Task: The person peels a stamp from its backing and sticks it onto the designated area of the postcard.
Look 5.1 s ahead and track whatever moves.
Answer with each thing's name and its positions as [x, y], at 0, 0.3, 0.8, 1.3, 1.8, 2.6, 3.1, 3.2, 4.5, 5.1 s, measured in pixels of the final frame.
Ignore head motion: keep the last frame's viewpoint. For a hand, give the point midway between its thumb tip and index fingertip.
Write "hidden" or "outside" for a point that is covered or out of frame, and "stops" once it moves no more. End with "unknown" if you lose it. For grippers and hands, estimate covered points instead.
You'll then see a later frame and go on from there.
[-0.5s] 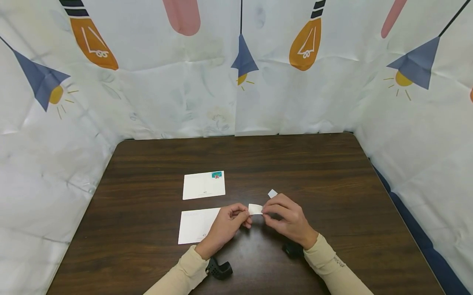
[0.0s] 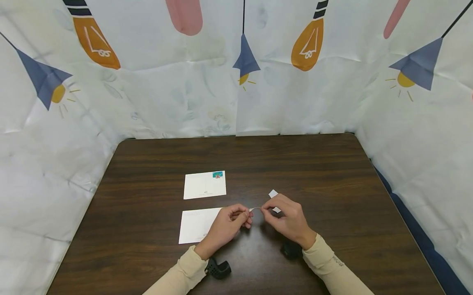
yellow and orange stamp: [256, 209] [255, 205] [250, 202] [244, 202] [230, 207] [220, 212] stops
left hand: [244, 217] [240, 218] [221, 217] [201, 218] [189, 220] [184, 227] unknown
right hand: [256, 211] [255, 207] [249, 203] [241, 203] [226, 207] [216, 211] stops

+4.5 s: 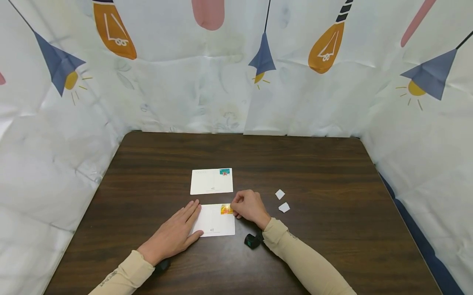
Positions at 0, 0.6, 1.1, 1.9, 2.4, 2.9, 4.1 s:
right hand: [225, 209] [225, 209] [225, 209] [222, 209] [215, 222] [213, 228] [224, 232]

